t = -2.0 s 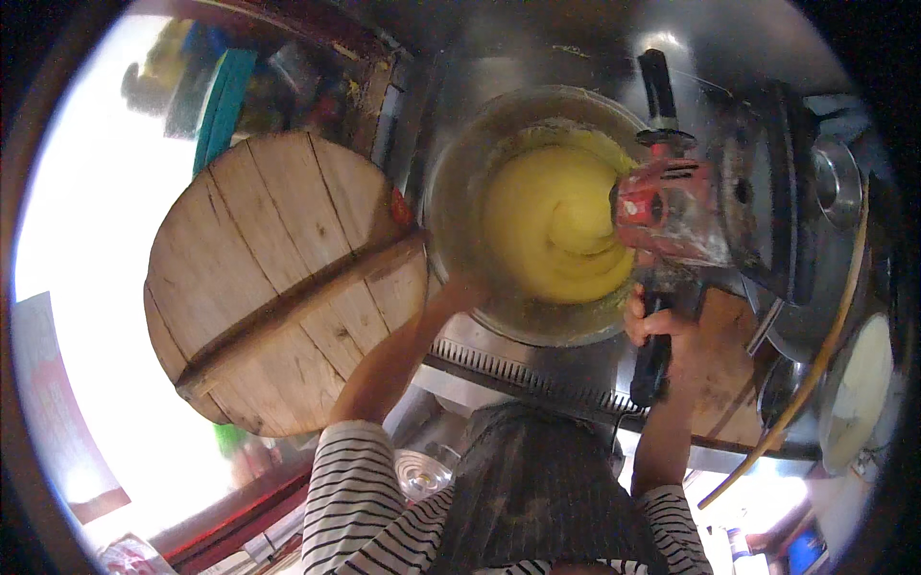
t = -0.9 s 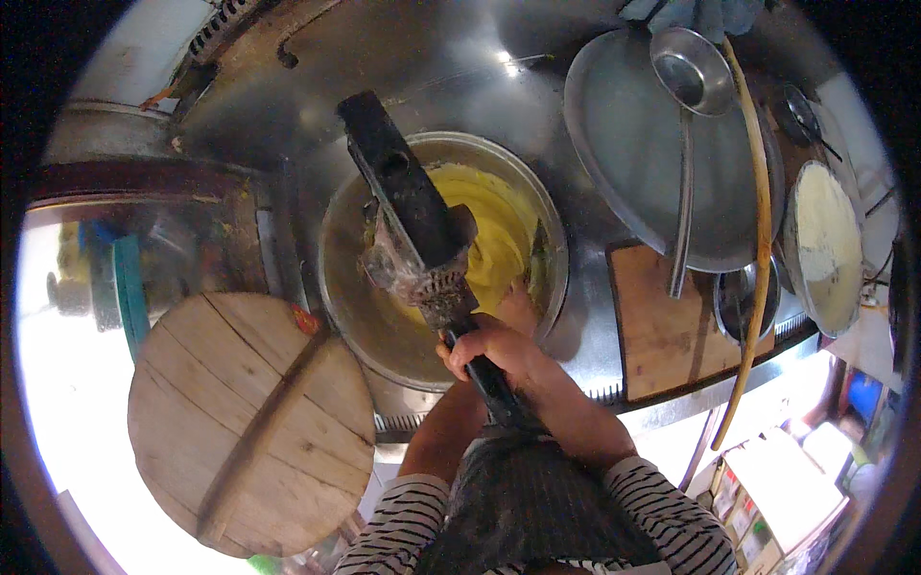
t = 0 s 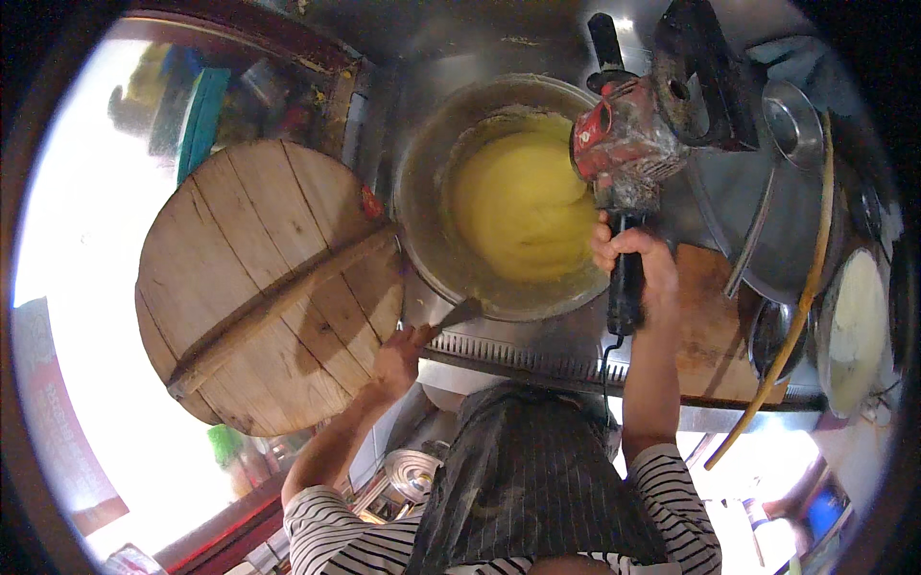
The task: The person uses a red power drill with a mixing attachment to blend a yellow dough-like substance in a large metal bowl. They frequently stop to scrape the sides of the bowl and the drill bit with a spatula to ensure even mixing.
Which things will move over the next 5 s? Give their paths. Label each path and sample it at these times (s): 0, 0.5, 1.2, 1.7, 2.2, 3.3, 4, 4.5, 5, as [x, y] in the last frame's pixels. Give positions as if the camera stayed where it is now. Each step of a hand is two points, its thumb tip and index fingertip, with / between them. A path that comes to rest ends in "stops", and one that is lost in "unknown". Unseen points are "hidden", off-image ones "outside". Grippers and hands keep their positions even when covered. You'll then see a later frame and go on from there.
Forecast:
red power drill mixer: [630, 139] [639, 216] [582, 132] [622, 149] [634, 206] [596, 126] [583, 188] [530, 121] [590, 109]
metal spatula with wooden handle: [456, 315] [417, 299] hidden hidden hidden [469, 285] [421, 300] [425, 298] [429, 295]
left hand: [425, 344]/[435, 326] [404, 324]/[404, 335] [426, 262]/[418, 259] [404, 255]/[400, 247] [433, 271]/[428, 273] [441, 328]/[445, 306] [409, 328]/[414, 308] [422, 237]/[419, 235] [460, 267]/[458, 262]
right hand: [621, 245]/[605, 219] [621, 328]/[606, 299] [588, 238]/[569, 218] [619, 259]/[603, 234] [628, 316]/[613, 287] [596, 238]/[579, 215] [599, 303]/[578, 280] [551, 229]/[533, 213] [601, 214]/[582, 192]

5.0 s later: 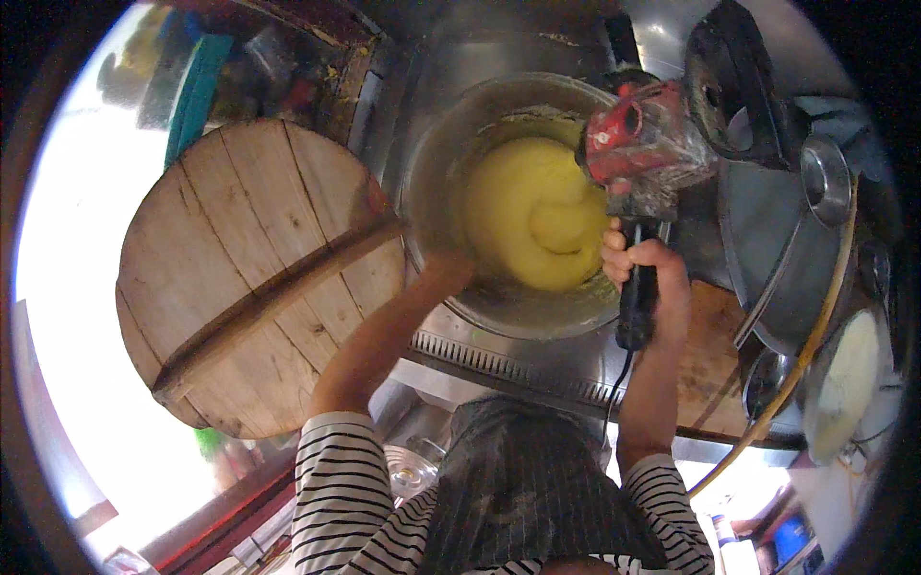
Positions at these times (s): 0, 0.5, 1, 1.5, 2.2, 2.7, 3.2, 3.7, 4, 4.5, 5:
red power drill mixer: [643, 139] [668, 217] [585, 197] [618, 164] [647, 229] [554, 234] [500, 248] [596, 257] [599, 242] [503, 278] [614, 261]
metal spatula with wooden handle: [441, 310] [445, 307] [426, 347] [433, 336] [430, 334] [437, 372] stops
left hand: [466, 272]/[464, 265] [412, 298]/[416, 282] [417, 381]/[416, 361] [419, 380]/[413, 357] [421, 378]/[413, 352] [441, 261]/[438, 247] [452, 135]/[445, 139] [618, 141]/[612, 137] [612, 138]/[598, 131] [457, 159]/[456, 162] [629, 139]/[620, 136]
right hand: [637, 257]/[619, 227] [645, 345]/[630, 308] [583, 314]/[566, 285] [608, 279]/[593, 247] [632, 362]/[619, 323] [566, 351]/[551, 327] [530, 334]/[530, 320] [554, 375]/[557, 373] [568, 355]/[564, 341] [518, 341]/[530, 308] [553, 366]/[556, 365]

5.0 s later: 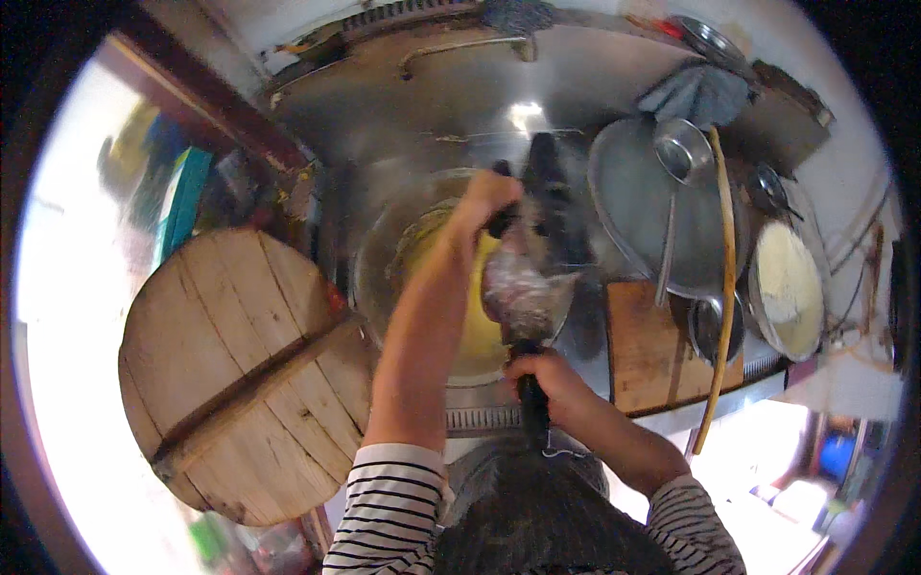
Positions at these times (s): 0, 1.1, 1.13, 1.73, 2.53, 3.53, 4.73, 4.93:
red power drill mixer: [527, 285] [483, 275] [493, 277] [553, 301] [543, 277] [444, 394] [509, 327] [478, 329]
left hand: [513, 196]/[507, 198] [470, 188]/[468, 193] [486, 187]/[480, 191] [538, 210]/[528, 200] [555, 197]/[540, 200] [325, 371]/[320, 377] [418, 294]/[408, 297] [383, 297]/[377, 314]
right hand: [507, 374]/[510, 374] [494, 377]/[502, 381] [499, 376]/[506, 381] [522, 370]/[514, 368] [535, 371]/[532, 365] [517, 409]/[510, 380] [539, 347]/[548, 332] [560, 352]/[571, 344]

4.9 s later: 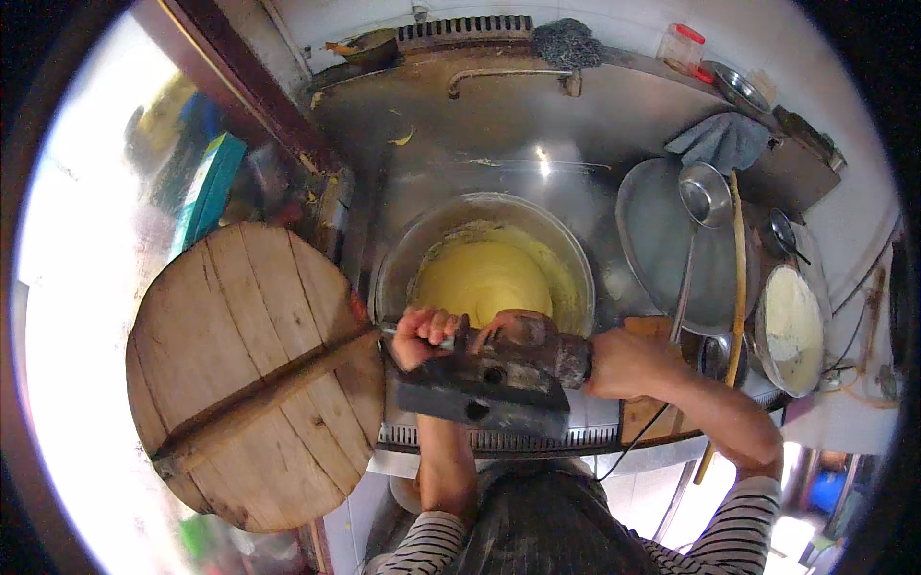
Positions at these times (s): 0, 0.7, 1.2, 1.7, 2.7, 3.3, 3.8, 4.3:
red power drill mixer: [515, 352] [520, 357] [518, 310] [478, 352] [569, 293] [544, 245] [563, 248] [549, 293]
metal spatula with wooden handle: hidden hidden hidden hidden hidden [424, 430] [394, 405] [364, 377]
left hand: [425, 312]/[416, 328] [464, 305]/[453, 304] [416, 285]/[415, 295] [428, 272]/[419, 271] [510, 254]/[497, 246] [423, 459]/[414, 451] [362, 410]/[354, 397] [366, 377]/[362, 366]
right hand: [590, 380]/[599, 373] [546, 379]/[549, 368] [596, 336]/[614, 330] [509, 409]/[501, 392] [567, 368]/[554, 358] [543, 322]/[532, 307] [565, 333]/[554, 315] [565, 380]/[547, 356]

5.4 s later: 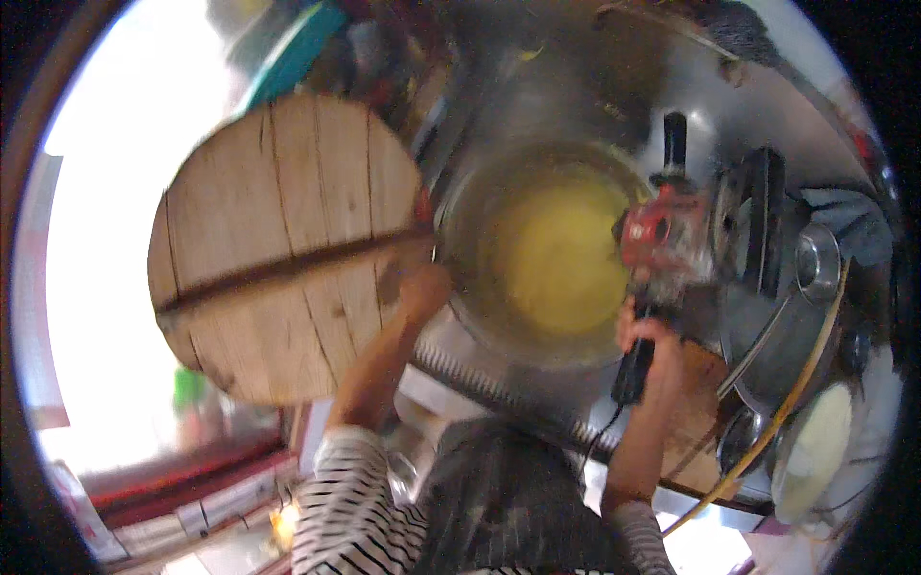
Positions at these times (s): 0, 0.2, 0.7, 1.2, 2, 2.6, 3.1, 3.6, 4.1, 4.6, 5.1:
red power drill mixer: [671, 237] [695, 285] [654, 311] [629, 239] [685, 289] [686, 320] [647, 308] [655, 268] [666, 274] [672, 315] [654, 335]
metal spatula with wooden handle: [471, 247] [481, 240] [491, 202] [488, 80] [485, 83] [523, 72] [493, 76] [490, 173] [525, 203] [535, 202] [553, 142]
left hand: [452, 259]/[445, 261] [464, 258]/[457, 254] [471, 230]/[471, 218] [463, 103]/[467, 90] [475, 109]/[467, 102] [521, 92]/[513, 91] [510, 119]/[506, 118] [479, 204]/[479, 195] [498, 217]/[499, 206] [514, 204]/[510, 202] [548, 178]/[546, 173]
right hand: [635, 331]/[631, 306] [653, 367]/[650, 339] [620, 400]/[613, 373] [616, 321]/[608, 301] [649, 362]/[648, 337] [648, 349]/[643, 327] [628, 366]/[621, 341] [625, 343]/[618, 321] [636, 345]/[630, 321] [640, 391]/[641, 353] [621, 419]/[616, 389]

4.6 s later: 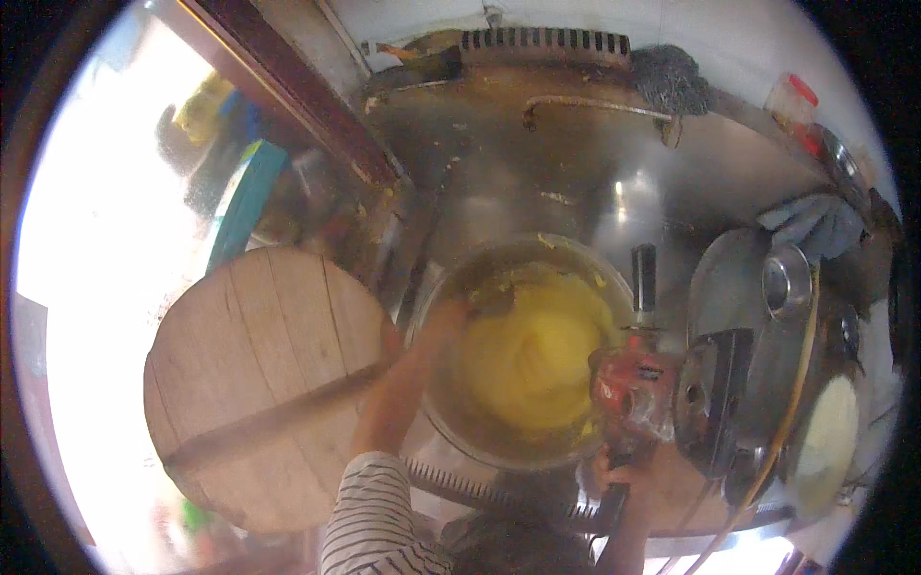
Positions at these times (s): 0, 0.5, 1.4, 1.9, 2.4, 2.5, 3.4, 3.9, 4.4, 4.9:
red power drill mixer: [636, 392] [621, 417] [625, 354] [651, 389] [641, 428] [643, 430] [491, 331] [625, 328] [653, 379] [590, 371]
metal spatula with wooden handle: [491, 302] [497, 237] [512, 242] [480, 252] [601, 320] [599, 324] [583, 352] [508, 432] [498, 400] [475, 428]
left hand: [471, 310]/[467, 307] [499, 275]/[497, 269] [501, 275]/[501, 267] [463, 269]/[459, 264] [589, 316]/[591, 311] [577, 318]/[581, 312] [589, 386]/[589, 381] [490, 441]/[501, 431] [475, 426]/[477, 415] [442, 443]/[449, 423]
right hand: [616, 472]/[612, 435] [601, 502]/[594, 474] [597, 434]/[591, 412] [620, 465]/[612, 445] [620, 495]/[609, 493] [612, 500]/[604, 487] [516, 427]/[512, 419] [601, 418]/[590, 403] [625, 473]/[616, 449] [578, 464]/[563, 440]

